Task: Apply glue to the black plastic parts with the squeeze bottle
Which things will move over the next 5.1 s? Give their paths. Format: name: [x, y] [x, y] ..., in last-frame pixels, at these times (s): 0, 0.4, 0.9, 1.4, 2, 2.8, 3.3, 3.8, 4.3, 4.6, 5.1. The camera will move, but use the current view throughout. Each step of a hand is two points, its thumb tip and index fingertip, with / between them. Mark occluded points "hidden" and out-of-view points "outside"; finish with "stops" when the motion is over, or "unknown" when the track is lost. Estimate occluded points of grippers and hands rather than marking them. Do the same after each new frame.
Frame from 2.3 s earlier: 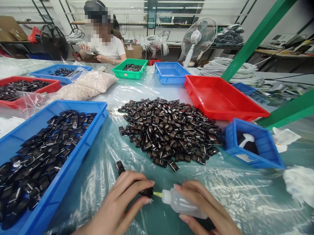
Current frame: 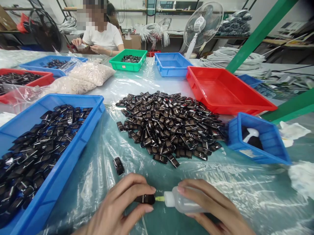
translucent squeeze glue bottle: [185, 200] [185, 199] [188, 196] [189, 196] [188, 195] [200, 172] [203, 176] stops
black plastic part: [146, 198] [146, 194] [148, 190] [149, 191] [149, 191] [143, 179] [142, 177] [142, 182] [144, 184] [150, 194] [153, 205]
left hand: [151, 203]/[156, 194] [150, 199]/[156, 187] [143, 192]/[154, 181] [147, 195]/[154, 185] [147, 195]/[154, 184] [140, 181]/[147, 173] [141, 179]/[147, 170] [141, 184]/[147, 178] [142, 186]/[150, 178] [146, 195]/[156, 187] [148, 205]/[159, 197]
right hand: [191, 205]/[176, 191] [188, 206]/[176, 187] [193, 202]/[178, 186] [196, 201]/[180, 188] [196, 201]/[180, 185] [198, 180]/[202, 167] [213, 196]/[225, 189] [162, 195]/[150, 197] [161, 193]/[157, 196] [160, 195]/[159, 195] [161, 209]/[157, 194]

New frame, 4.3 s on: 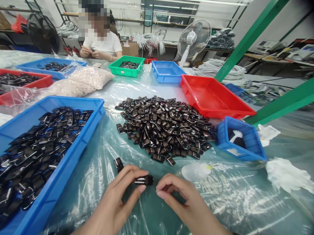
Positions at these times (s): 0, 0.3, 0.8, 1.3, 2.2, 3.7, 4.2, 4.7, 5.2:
translucent squeeze glue bottle: [196, 171] [196, 171] [196, 171] [196, 171] [194, 177] [186, 183] stops
black plastic part: [144, 181] [149, 189] [153, 198] [119, 164] [123, 161] stops
black plastic part: hidden hidden hidden hidden hidden [149, 179] [152, 185] stops
left hand: [143, 183]/[150, 175] [146, 191]/[155, 183] [149, 199]/[159, 191] [125, 170]/[121, 160] [153, 174]/[155, 183] [153, 184]/[157, 175] [159, 189]/[160, 181] [160, 194]/[161, 183] [160, 191]/[160, 181]
right hand: [159, 188]/[156, 192] [160, 189]/[158, 189] [160, 199]/[156, 189] [218, 186]/[245, 173] [187, 182]/[186, 167] [184, 189]/[181, 176] [190, 189]/[181, 176] [190, 188]/[181, 178] [190, 191]/[181, 178]

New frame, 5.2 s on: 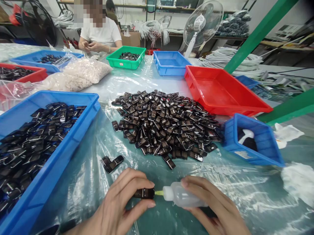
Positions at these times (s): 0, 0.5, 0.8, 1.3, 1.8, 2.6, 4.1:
translucent squeeze glue bottle: [185, 195] [184, 195] [184, 193] [185, 193] [185, 193] [185, 193] [199, 174]
left hand: [153, 201]/[155, 188] [153, 199]/[155, 187] [152, 195]/[154, 179] [152, 196]/[156, 191] [154, 200]/[156, 193] [154, 198]/[156, 194] [148, 194]/[155, 183]
right hand: [190, 199]/[180, 184] [189, 201]/[179, 186] [188, 198]/[179, 184] [194, 200]/[182, 187] [194, 199]/[182, 187] [191, 198]/[180, 186] [162, 189]/[161, 190]

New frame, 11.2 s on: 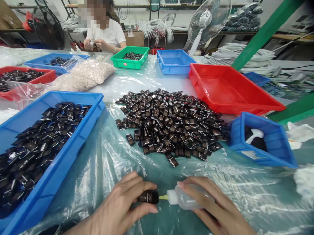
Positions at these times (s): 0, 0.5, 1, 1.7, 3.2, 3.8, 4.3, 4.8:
translucent squeeze glue bottle: [189, 196] [188, 196] [188, 197] [190, 196] [191, 195] [215, 169] stops
black plastic part: [149, 196] [149, 196] [148, 195] [152, 191] [152, 193] [139, 172] [137, 170] [148, 189]
left hand: [158, 208]/[159, 189] [159, 210]/[159, 192] [156, 199]/[155, 195] [151, 195]/[160, 183] [152, 197]/[159, 187] [138, 175]/[146, 168] [136, 176]/[142, 164] [147, 193]/[156, 186]
right hand: [197, 201]/[176, 184] [192, 198]/[176, 183] [195, 201]/[177, 186] [201, 202]/[180, 186] [197, 199]/[179, 186] [207, 172]/[214, 164] [235, 176]/[225, 164] [239, 177]/[236, 175]

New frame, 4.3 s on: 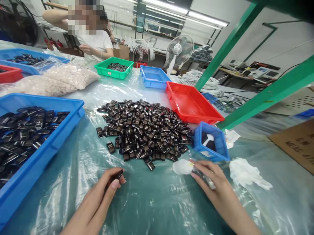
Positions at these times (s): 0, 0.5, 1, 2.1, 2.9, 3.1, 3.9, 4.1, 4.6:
translucent squeeze glue bottle: [183, 167] [182, 167] [182, 167] [182, 167] [182, 167] [182, 167] [180, 168] [180, 169] [172, 180]
black plastic part: [116, 177] [126, 193] [128, 197] [131, 215] hidden hidden hidden hidden hidden
black plastic part: hidden hidden hidden hidden hidden hidden [148, 181] [138, 202] [121, 210]
left hand: [115, 182]/[122, 170] [124, 197]/[133, 188] [124, 202]/[134, 190] [126, 221]/[139, 204] unknown
right hand: [194, 171]/[189, 163] [195, 171]/[195, 171] [192, 184]/[193, 180] [135, 214]/[140, 209] unknown

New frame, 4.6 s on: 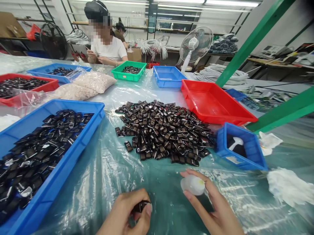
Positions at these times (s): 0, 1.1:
black plastic part: [141, 207] [144, 197]
left hand: [151, 203]/[141, 216] [142, 201]/[151, 193]

